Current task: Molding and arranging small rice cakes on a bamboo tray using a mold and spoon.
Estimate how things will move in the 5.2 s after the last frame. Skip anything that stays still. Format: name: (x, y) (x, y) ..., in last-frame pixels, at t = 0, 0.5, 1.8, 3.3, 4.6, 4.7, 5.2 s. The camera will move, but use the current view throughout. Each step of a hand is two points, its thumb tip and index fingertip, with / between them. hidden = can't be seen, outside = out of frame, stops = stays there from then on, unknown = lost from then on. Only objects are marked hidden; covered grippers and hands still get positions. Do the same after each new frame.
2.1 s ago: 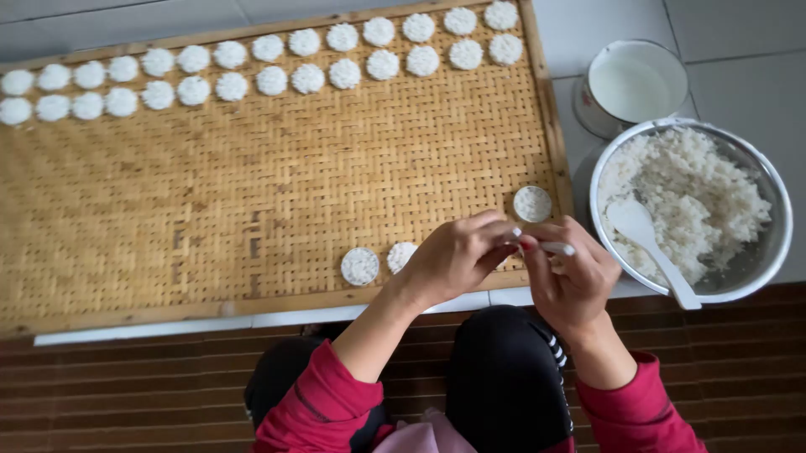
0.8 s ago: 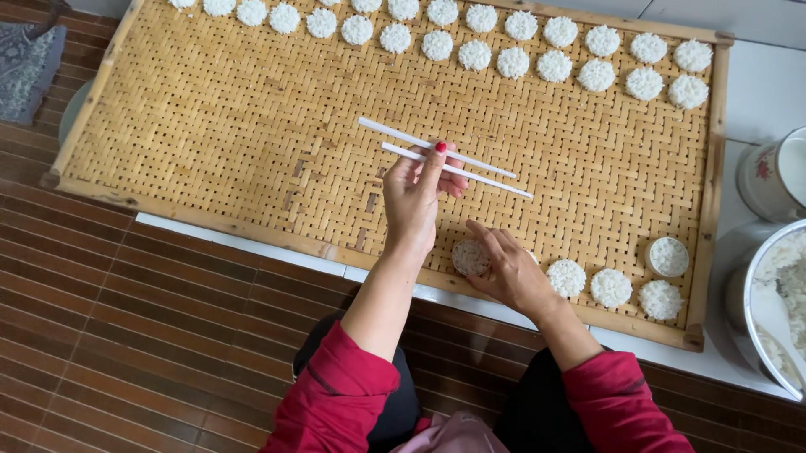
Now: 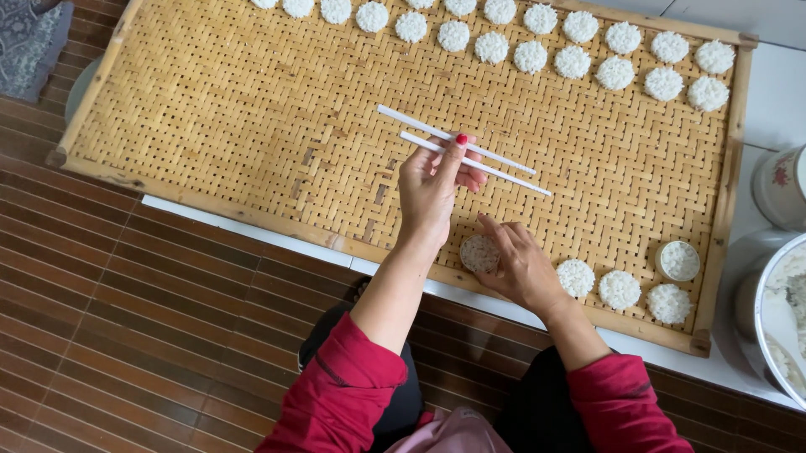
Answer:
small ring mold: (480, 253) (480, 253) (673, 238) (733, 270) stops
white plastic rice spoon: (787, 333) (787, 333) (787, 333) outside outside outside outside
white chopstick: (475, 164) (474, 165) (476, 168) (501, 178) stops
white chopstick: (456, 141) (455, 141) (457, 144) (485, 154) stops
left hand: (460, 141)/(470, 142) (458, 143)/(469, 142) (464, 145)/(471, 145) (495, 157)/(501, 155) stops
right hand: (480, 275)/(481, 216) (475, 276)/(486, 214) (639, 258)/(703, 213) outside outside outside outside

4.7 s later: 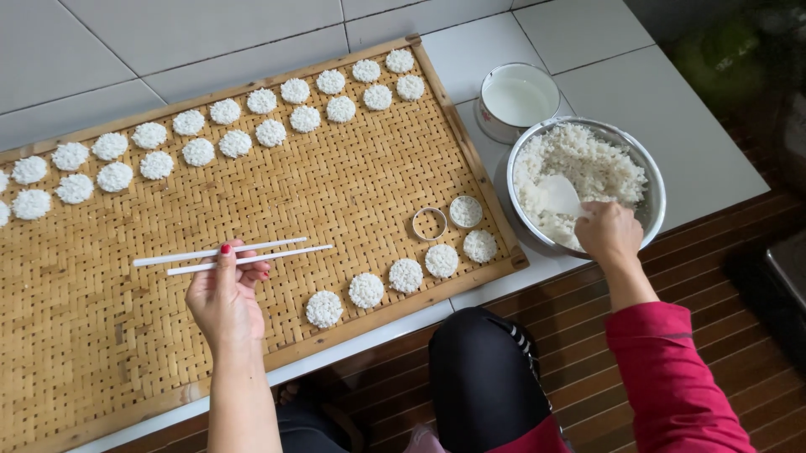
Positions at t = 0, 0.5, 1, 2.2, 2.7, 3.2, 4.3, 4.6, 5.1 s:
white plastic rice spoon: (569, 203) (558, 205) (554, 205) (564, 209) (482, 215) (447, 231) (438, 228) (530, 199) (523, 224)
white chopstick: (249, 258) (249, 259) (250, 260) (260, 257) (364, 230) (386, 220) (388, 220) (377, 222) (378, 225)
white chopstick: (220, 250) (220, 251) (221, 253) (232, 249) (352, 222) (380, 209) (386, 207) (369, 207) (372, 211)
left hand: (224, 249)/(234, 243) (225, 249)/(236, 243) (224, 250)/(236, 244) (242, 246)/(249, 240) (365, 221)/(367, 214) (388, 211)/(394, 209) (396, 213)/(401, 215) (381, 212)/(385, 208) (390, 216)/(395, 215)
right hand: (585, 222)/(582, 210) (578, 227)/(574, 209) (574, 231)/(573, 212) (584, 229)/(584, 218) (503, 237)/(501, 217) (469, 254)/(461, 233) (481, 247)/(461, 237) (551, 225)/(550, 208) (463, 212)/(457, 193)

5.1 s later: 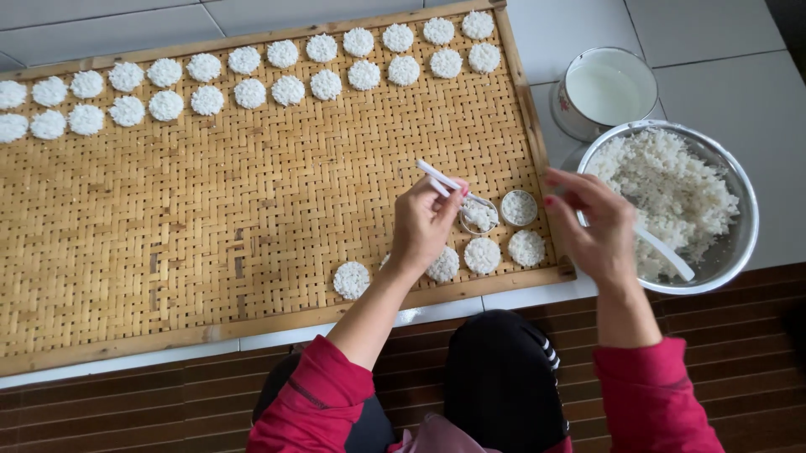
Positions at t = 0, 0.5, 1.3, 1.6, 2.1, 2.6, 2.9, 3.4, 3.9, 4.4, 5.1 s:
white chopstick: (447, 195) (442, 197) (437, 197) (436, 199) (432, 201) (435, 205) (431, 201) (430, 200) (429, 201) (425, 196) (438, 217)
white chopstick: (443, 179) (521, 175) (526, 193) (535, 195) (520, 193) (530, 205) (524, 201) (516, 199) (509, 199) (505, 194) (527, 218)
left hand: (462, 187)/(467, 187) (455, 185)/(461, 178) (448, 190)/(455, 184) (444, 189)/(451, 186) (440, 192)/(448, 189) (444, 199)/(451, 195) (437, 194)/(445, 193) (441, 194)/(447, 191) (437, 194)/(443, 191) (434, 189)/(441, 188) (451, 210)/(461, 208)
right hand: (545, 198)/(544, 175) (522, 170)/(517, 169) (551, 187)/(538, 188) (555, 191)/(543, 192) (543, 187)/(531, 188) (547, 199)/(534, 202) (541, 195)/(530, 198) (537, 190)/(523, 192) (520, 192)/(510, 198) (518, 188)/(507, 193) (546, 213)/(532, 217)

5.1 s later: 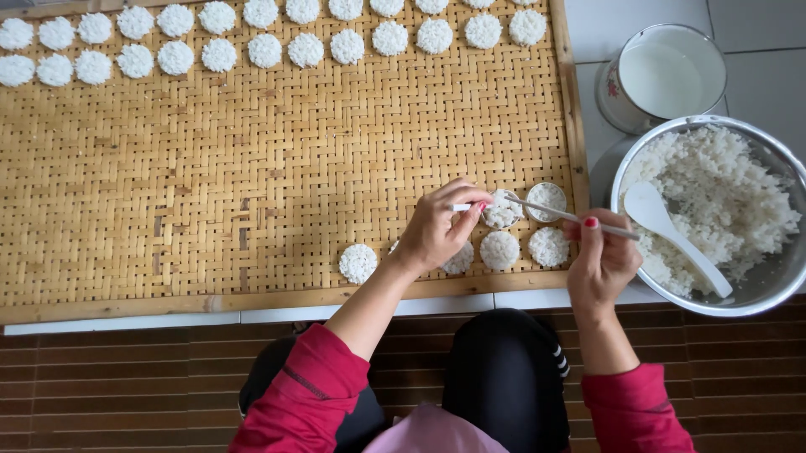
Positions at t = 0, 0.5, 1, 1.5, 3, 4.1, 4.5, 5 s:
white chopstick: (570, 216) (556, 233) (557, 255) (541, 246) (536, 244) (547, 247) (545, 245) (532, 248)
left hand: (484, 200)/(495, 199) (467, 207)/(482, 202) (469, 210)/(480, 208) (470, 208)/(481, 207) stops
right hand: (594, 214)/(576, 215) (563, 236)/(553, 234) (568, 256)/(555, 259) (549, 248)/(538, 246) (545, 246)/(534, 245) (554, 253)/(544, 250) (548, 248)/(540, 246) (535, 250)/(526, 250)

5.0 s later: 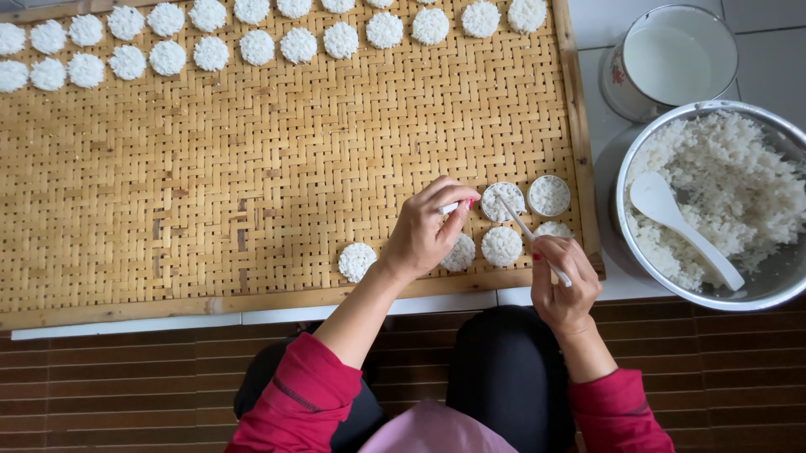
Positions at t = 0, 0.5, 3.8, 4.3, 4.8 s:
white chopstick: (455, 205) (456, 204) hidden (420, 413) (433, 249)
white chopstick: (535, 242) (562, 248) (529, 248) (542, 237) (533, 249)
right hand: (538, 243)/(530, 243) (567, 258)/(560, 255) (532, 254)/(524, 252) (545, 250)/(542, 242) (535, 253)/(527, 252)

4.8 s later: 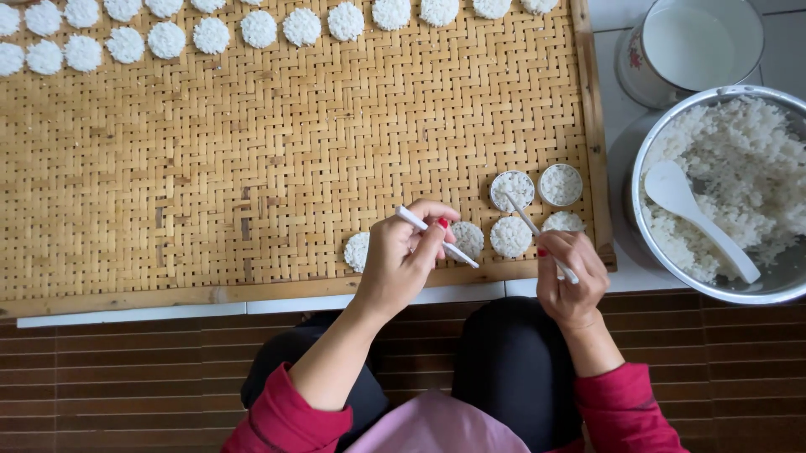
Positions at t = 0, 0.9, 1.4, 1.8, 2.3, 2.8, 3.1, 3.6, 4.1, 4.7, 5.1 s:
white chopstick: (437, 237) (432, 225) (431, 224) stops
white chopstick: (542, 237) (547, 250) (565, 253) (570, 249) (559, 246) (556, 240) (558, 236) (549, 226) (539, 230) (534, 235) (533, 237)
left hand: (441, 226)/(457, 218) (433, 216)/(448, 212) stops
right hand: (543, 241)/(535, 240) (554, 255)/(543, 254) (570, 255)/(558, 253) (574, 254)/(563, 251) (563, 249)/(554, 247) (560, 244)/(551, 241) (559, 242)/(551, 238) (549, 232)/(541, 229) (540, 236)/(532, 233) (537, 241)/(528, 239) (535, 242)/(528, 240)

